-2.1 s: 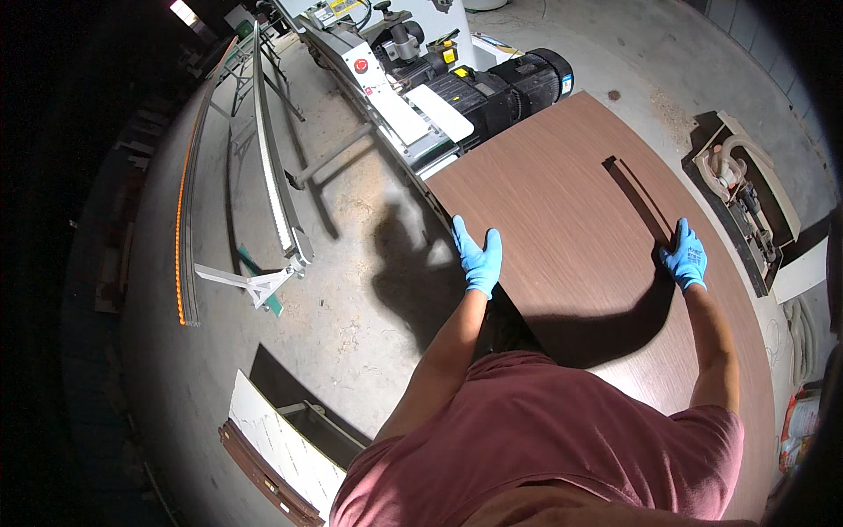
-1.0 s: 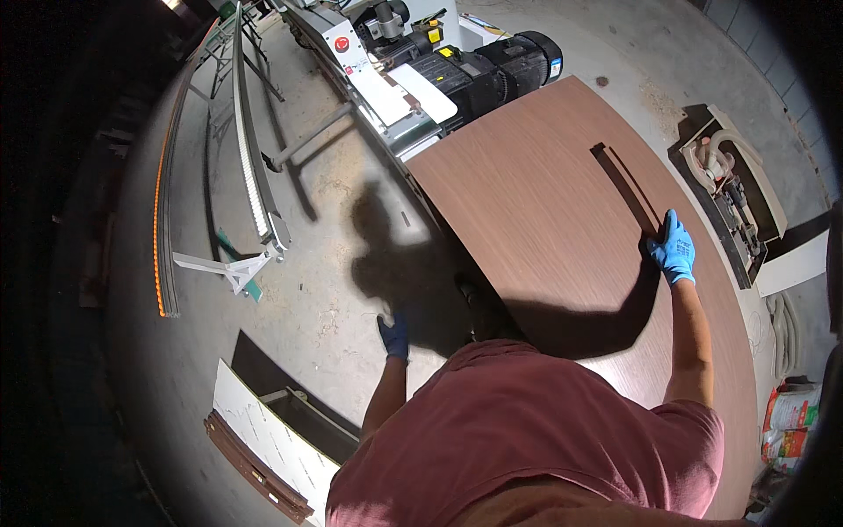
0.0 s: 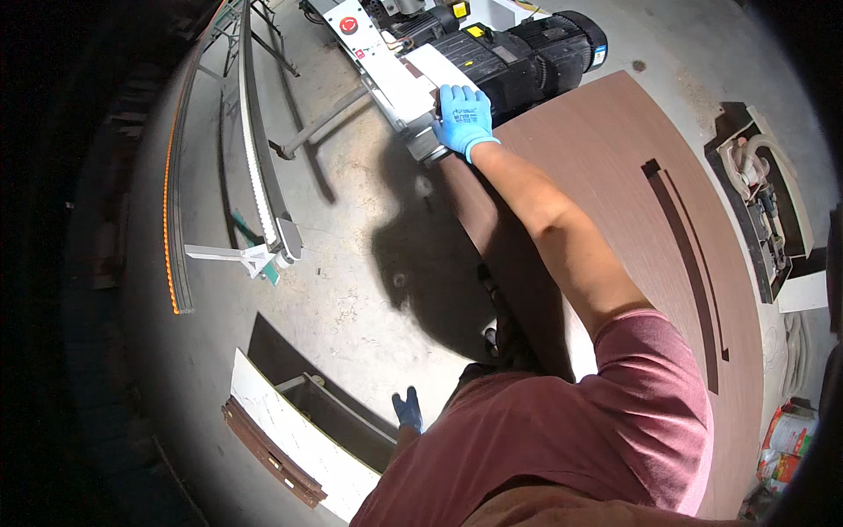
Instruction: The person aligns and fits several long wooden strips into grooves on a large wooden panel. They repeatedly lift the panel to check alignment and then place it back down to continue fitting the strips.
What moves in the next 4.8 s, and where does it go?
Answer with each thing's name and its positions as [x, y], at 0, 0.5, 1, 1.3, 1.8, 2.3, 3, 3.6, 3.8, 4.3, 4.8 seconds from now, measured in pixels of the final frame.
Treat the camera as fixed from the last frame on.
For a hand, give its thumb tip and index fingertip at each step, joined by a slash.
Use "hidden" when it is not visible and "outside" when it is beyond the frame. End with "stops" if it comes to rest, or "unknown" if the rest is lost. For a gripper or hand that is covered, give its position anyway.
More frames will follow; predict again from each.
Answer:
short brown wooden strip with white label: [429, 88] [455, 112] [536, 180] [599, 131] [605, 120] [617, 120] stops
left hand: [411, 385]/[395, 391] [416, 372]/[407, 379] [420, 357]/[408, 363] [422, 356]/[409, 361] [420, 354]/[407, 359] [424, 356]/[410, 360] [481, 202]/[456, 201] [483, 197]/[447, 200] [481, 197]/[446, 200] [479, 198]/[442, 203] [480, 199]/[440, 206]
right hand: [438, 121]/[446, 94] [474, 143]/[487, 125] [548, 213]/[565, 183] [591, 155]/[615, 140] [611, 139]/[616, 135] [625, 143]/[630, 125] [580, 179]/[588, 167] [577, 178]/[586, 166] [577, 178]/[585, 165] [576, 179]/[585, 166] [543, 169]/[555, 146]

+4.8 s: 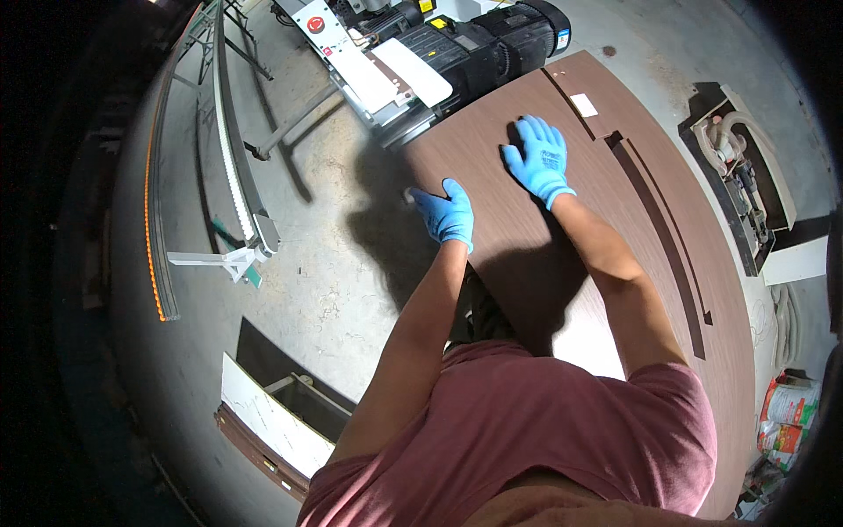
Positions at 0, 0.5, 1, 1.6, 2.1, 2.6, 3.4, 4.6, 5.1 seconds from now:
short brown wooden strip with drilled holes: [391, 78] [399, 79] [445, 91] [508, 113] [515, 120] [578, 96] stops
right hand: [507, 147]/[518, 125] [402, 100]/[409, 89] [459, 119]/[472, 101] [521, 147]/[534, 134] [521, 134]/[529, 118] [576, 110]/[586, 99] [564, 120]/[579, 98] [428, 156]/[417, 155] [441, 178]/[436, 162]

